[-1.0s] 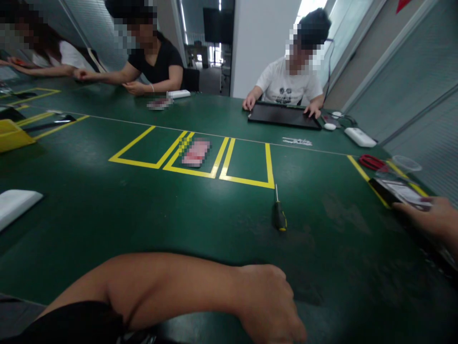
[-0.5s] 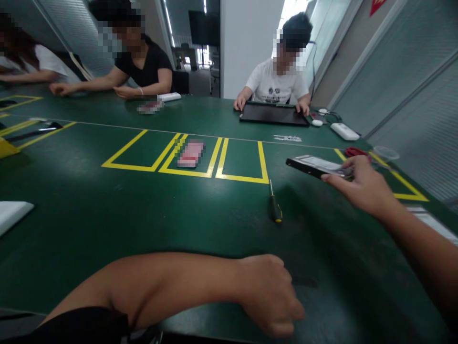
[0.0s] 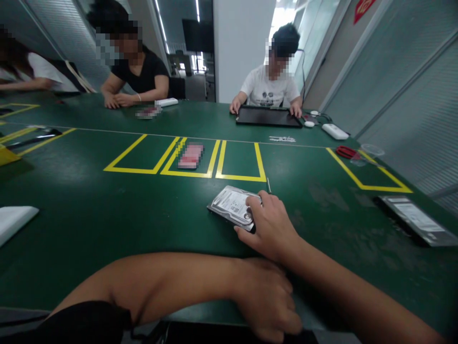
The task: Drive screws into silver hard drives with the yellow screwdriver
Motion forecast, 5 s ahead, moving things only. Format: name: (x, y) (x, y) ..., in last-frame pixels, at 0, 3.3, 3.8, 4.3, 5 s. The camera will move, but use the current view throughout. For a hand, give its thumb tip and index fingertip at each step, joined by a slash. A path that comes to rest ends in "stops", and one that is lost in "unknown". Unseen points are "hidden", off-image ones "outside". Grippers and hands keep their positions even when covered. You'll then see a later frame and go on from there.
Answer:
silver hard drive: (236, 207) (233, 224) stops
left hand: (283, 338)/(276, 322) (228, 262)/(243, 234) (227, 261)/(243, 235) (228, 261)/(243, 235) (229, 229)/(235, 211)
right hand: (239, 226)/(248, 206) (352, 204)/(358, 206) unknown

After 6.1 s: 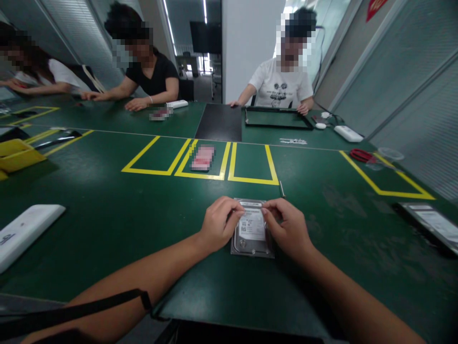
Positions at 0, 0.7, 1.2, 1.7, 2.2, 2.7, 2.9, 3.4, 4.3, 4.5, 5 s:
yellow and black screwdriver: (283, 194) (283, 202) (294, 199) (306, 196) (300, 197) stops
left hand: (241, 212)/(241, 214) (229, 189)/(229, 192) (229, 191)/(228, 189) (233, 192)/(233, 193) (236, 199)/(236, 200) stops
right hand: (265, 210)/(264, 210) (281, 208)/(286, 205) (286, 195)/(290, 195) (323, 183)/(309, 190) (314, 184)/(303, 192) (312, 183)/(302, 192) stops

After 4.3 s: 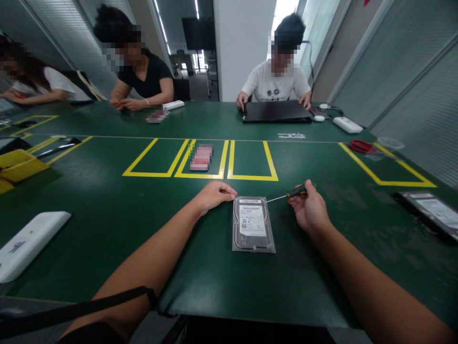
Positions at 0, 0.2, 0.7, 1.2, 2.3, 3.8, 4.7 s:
yellow and black screwdriver: (296, 192) (296, 192) (296, 192) (297, 193) (269, 164) (246, 168) (242, 169)
right hand: (308, 180)/(299, 187) (308, 181)/(299, 187) (307, 178)/(298, 187) (307, 177)/(299, 187) (264, 156)/(265, 161) (240, 167)/(243, 166) (239, 167)/(239, 160)

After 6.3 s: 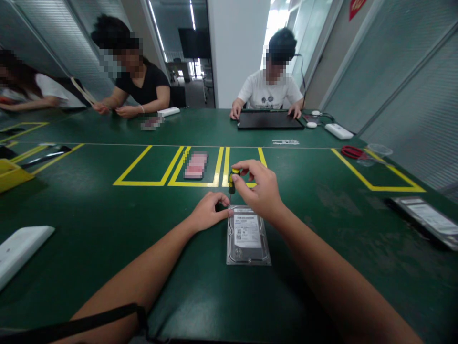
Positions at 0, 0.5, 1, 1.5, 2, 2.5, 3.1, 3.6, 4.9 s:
left hand: (232, 212)/(228, 206) (228, 208)/(228, 207) (224, 208)/(227, 207) (223, 212)/(227, 208) (223, 211)/(226, 208) (224, 211)/(227, 208) (225, 211)/(227, 208) (224, 211)/(226, 208) (221, 211)/(226, 208)

